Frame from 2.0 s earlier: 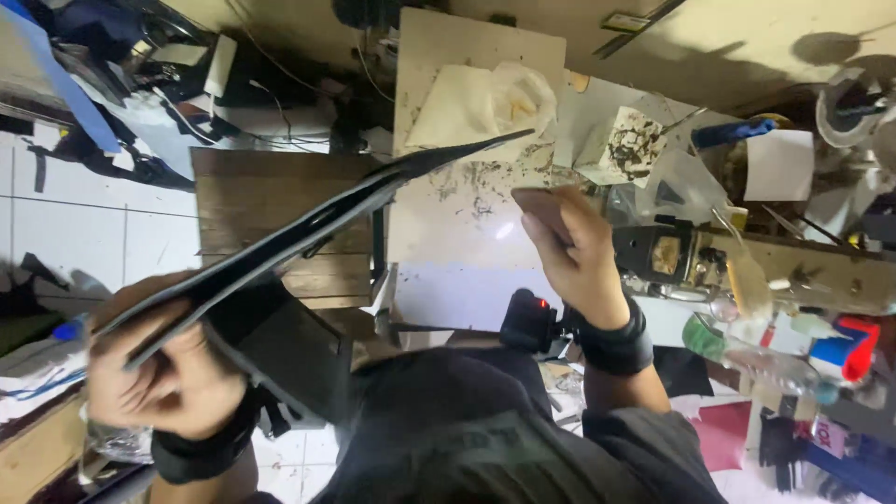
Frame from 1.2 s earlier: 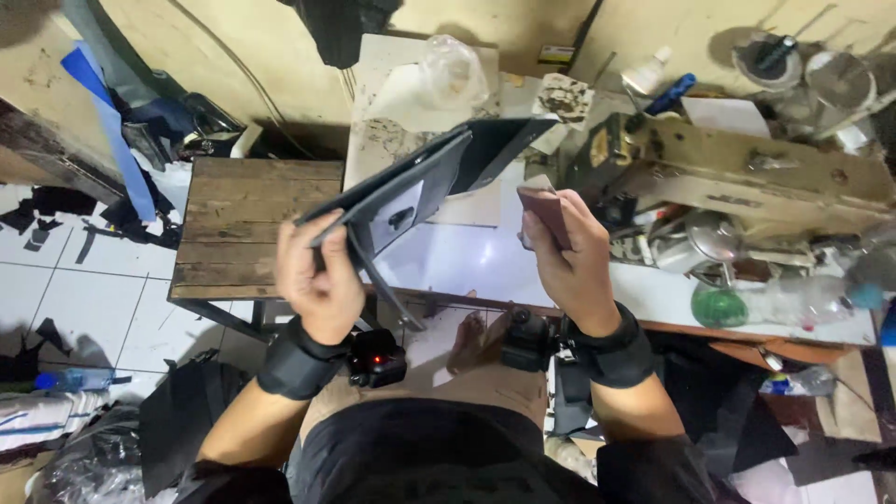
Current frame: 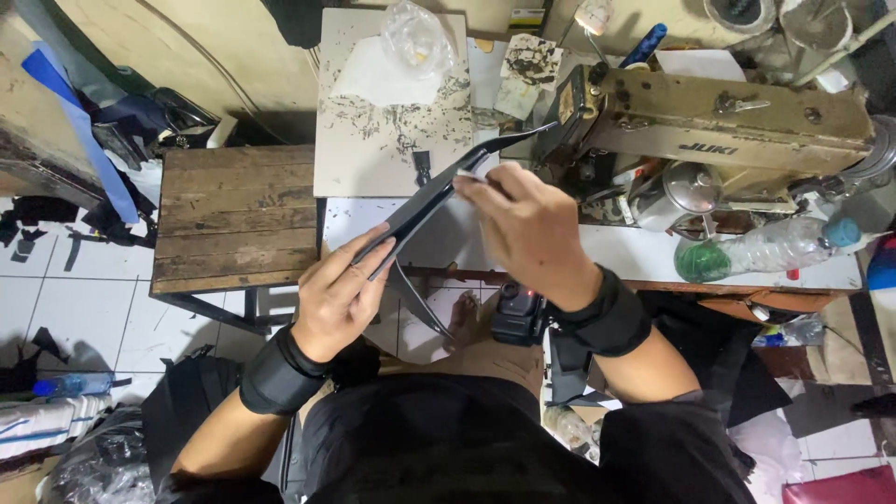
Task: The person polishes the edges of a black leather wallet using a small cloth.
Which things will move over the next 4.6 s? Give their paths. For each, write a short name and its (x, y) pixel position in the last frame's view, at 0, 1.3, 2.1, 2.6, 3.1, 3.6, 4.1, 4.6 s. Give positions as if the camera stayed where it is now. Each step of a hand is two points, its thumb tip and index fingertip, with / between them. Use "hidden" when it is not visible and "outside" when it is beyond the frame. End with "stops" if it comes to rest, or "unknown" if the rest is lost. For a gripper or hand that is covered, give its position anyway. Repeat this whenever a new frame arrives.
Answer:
black leather wallet: (423, 210) (420, 204) (399, 207) (409, 200) (413, 200) (412, 198) (418, 193) (413, 202)
small brown polishing cloth: (476, 171) (472, 161) (424, 184) (392, 236) (377, 266) (378, 260) (486, 130) (472, 138)
left hand: (387, 260)/(388, 237) (379, 258)/(380, 236) (366, 250)/(363, 231) (371, 250)/(373, 229) (358, 261)/(373, 230) (367, 260)/(374, 227) (369, 249)/(367, 226) (369, 252)/(365, 229)
right hand: (487, 208)/(458, 179) (476, 176)/(461, 159) (457, 198)/(424, 167) (407, 238)/(384, 228) (386, 271)/(367, 269) (389, 278)/(374, 272) (492, 152)/(475, 135) (465, 164)/(456, 149)

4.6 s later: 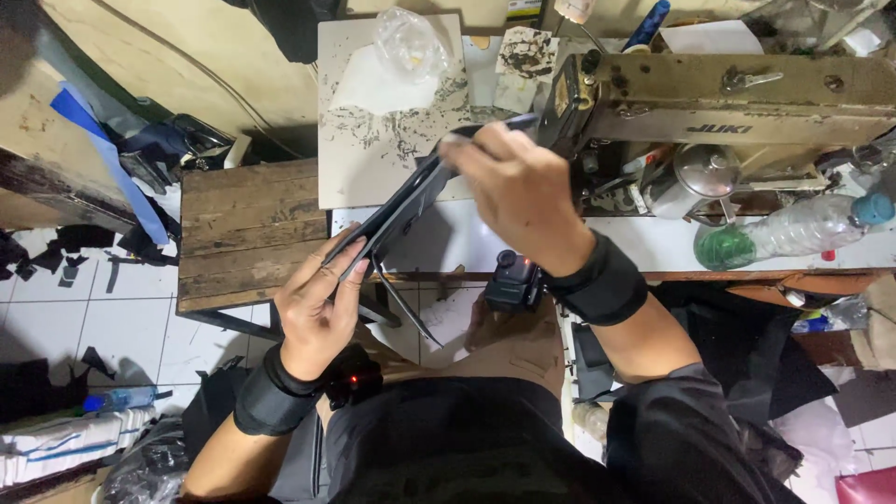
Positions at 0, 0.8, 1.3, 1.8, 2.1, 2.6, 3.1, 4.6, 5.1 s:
black leather wallet: (403, 210) (395, 219) (395, 211) (402, 209) (406, 206) (339, 186) (322, 184) (386, 208) (392, 212)
small brown polishing cloth: (456, 143) (416, 187) (450, 154) (458, 155) (458, 158) (538, 156) (428, 223) (494, 157) (499, 155)
left hand: (362, 262)/(357, 240) (370, 269)/(370, 244) (348, 239)/(350, 173) (405, 141)/(476, 90) (414, 147)/(447, 111) (300, 135)/(291, 117) (286, 132)/(276, 140) (331, 266)/(301, 237) (361, 304)/(324, 258)
right hand: (451, 169)/(441, 155) (431, 217)/(391, 199) (423, 177)/(427, 137) (427, 180)/(435, 137) (429, 189)/(433, 150) (495, 184)/(515, 130) (392, 275)/(408, 198) (456, 173)/(474, 132) (463, 167)/(480, 129)

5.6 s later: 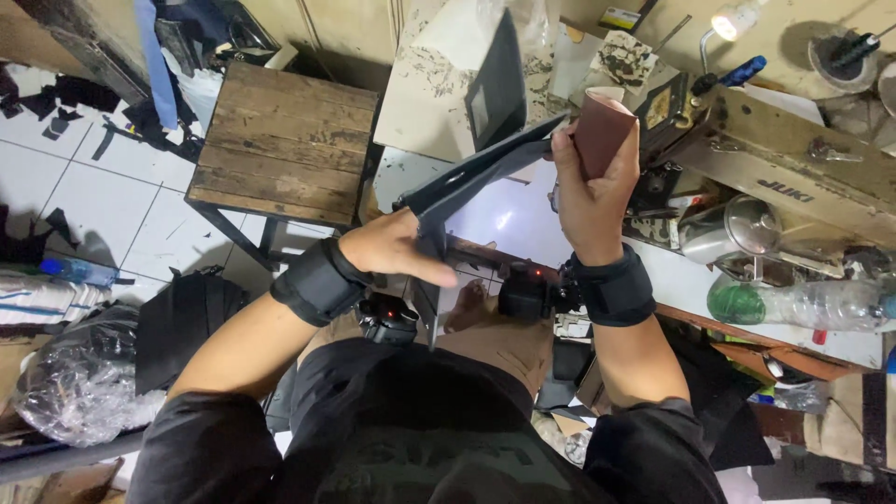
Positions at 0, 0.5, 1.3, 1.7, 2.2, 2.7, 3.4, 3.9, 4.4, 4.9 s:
black leather wallet: (483, 168) (439, 146) (431, 167) (445, 178) (442, 166) (423, 152) (424, 153) (443, 151) (453, 153) (434, 149)
small brown polishing cloth: (601, 132) (555, 139) (482, 172) (517, 142) (512, 150) (519, 143) (499, 152) (490, 156) (487, 158) (484, 179)
left hand: (454, 279)/(478, 186) (455, 297)/(460, 189) (446, 304)/(456, 199) (438, 309)/(453, 197) (452, 304)/(466, 181) (457, 281)/(461, 182) (456, 282)/(453, 185) (464, 284)/(471, 198) (459, 290)/(482, 212) (466, 279)/(475, 219)
right hand: (560, 133)/(590, 102) (537, 163)/(538, 124) (495, 185)/(487, 163) (502, 173)/(487, 150) (506, 178)/(490, 159) (508, 168)/(492, 153) (503, 171)/(484, 152) (482, 183)/(470, 162) (486, 186)/(467, 162) (493, 210)/(470, 183)

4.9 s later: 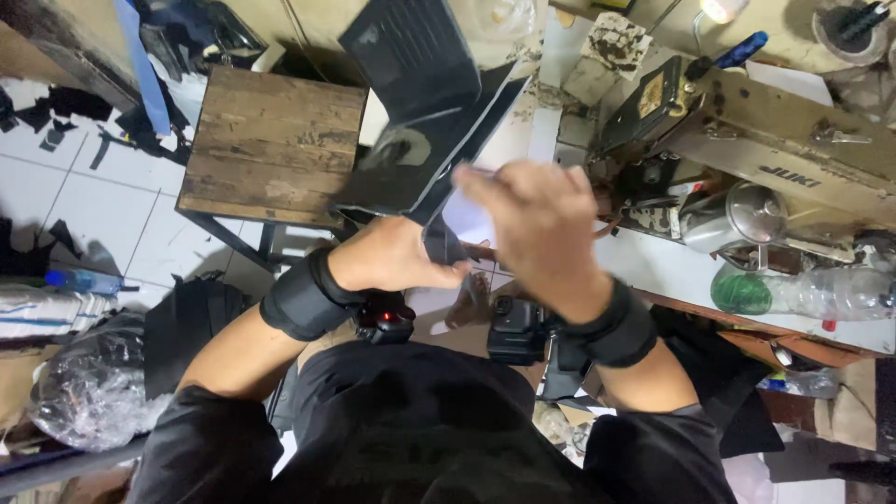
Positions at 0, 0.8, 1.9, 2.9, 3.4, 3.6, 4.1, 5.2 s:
black leather wallet: (427, 147) (405, 141) (435, 150) (435, 148) (416, 139) (423, 143) (436, 152) (433, 175)
small brown polishing cloth: (476, 178) (450, 221) (471, 189) (485, 186) (499, 175) (482, 189) (481, 196) (514, 179)
left hand: (462, 280)/(471, 218) (460, 257)/(458, 212) (461, 266)/(470, 189) (463, 273)/(475, 218) (455, 274)/(462, 213) (453, 280)/(459, 188) (444, 292)/(446, 199) (435, 303)/(445, 213)
right hand: (487, 210)/(461, 183) (460, 231)/(440, 211) (453, 218)/(438, 203) (458, 215)/(443, 196) (475, 202)/(460, 186) (495, 194)/(471, 182) (491, 182)/(475, 166) (515, 179)/(509, 170)

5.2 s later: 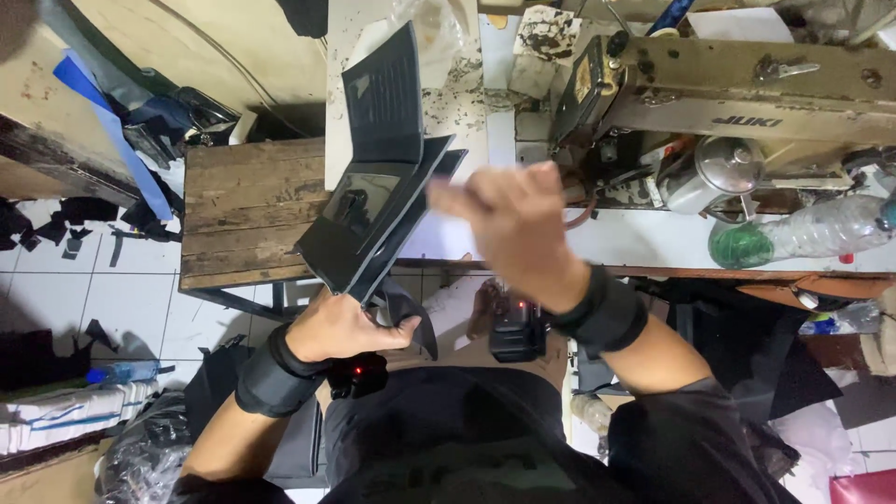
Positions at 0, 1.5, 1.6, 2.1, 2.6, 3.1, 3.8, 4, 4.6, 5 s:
black leather wallet: (378, 207) (390, 216) (389, 224) (368, 207) (375, 215) (380, 219) (386, 210) stops
small brown polishing cloth: (451, 195) (457, 172) (486, 152) (443, 210) (445, 207) (471, 166) (450, 191) (444, 182) (416, 224) (419, 236)
left hand: (412, 327)/(397, 240) (401, 343)/(390, 255) (407, 339)/(394, 253) (408, 324)/(392, 251) (408, 333)/(389, 261) (404, 328)/(389, 251) (417, 321)/(408, 234) (417, 320)/(416, 230) (421, 323)/(419, 238) (421, 323)/(411, 229)
right hand: (452, 194)/(443, 187) (451, 191)/(442, 165) (480, 172)/(467, 143) (454, 204)/(455, 201) (448, 200)/(475, 204) (481, 181)/(455, 151) (455, 189)/(448, 178) (447, 203)/(424, 185) (421, 223)/(398, 211) (417, 235)/(410, 226)

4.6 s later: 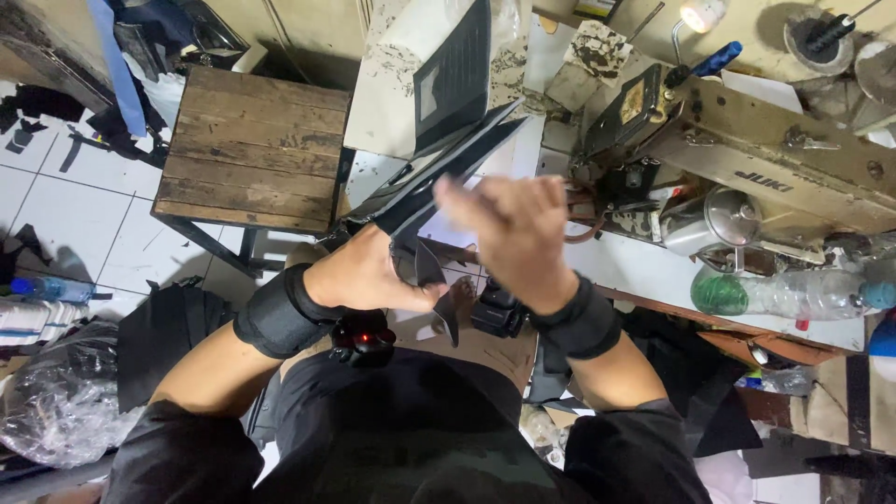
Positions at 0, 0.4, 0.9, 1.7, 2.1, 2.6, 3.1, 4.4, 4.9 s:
black leather wallet: (437, 168) (434, 170) (428, 160) (398, 148) (389, 149) (386, 139) (383, 137) (430, 173) (431, 169)
small brown polishing cloth: (459, 196) (460, 209) (463, 207) (452, 224) (451, 214) (449, 221) (497, 176) (576, 105) (508, 127)
left hand: (436, 298)/(452, 212) (438, 297)/(450, 200) (441, 293)/(448, 206) (446, 273)/(445, 225) (442, 271)/(438, 194) (447, 262)/(442, 208) (443, 254)/(435, 203) (421, 288)/(431, 186) (430, 286)/(448, 184)
right hand: (463, 197)/(447, 178) (456, 207)/(455, 196) (460, 205)/(458, 190) (453, 215)/(441, 201) (456, 216)/(441, 205) (455, 226)/(439, 207) (486, 200)/(471, 163) (557, 131)/(551, 104) (502, 165)/(498, 128)

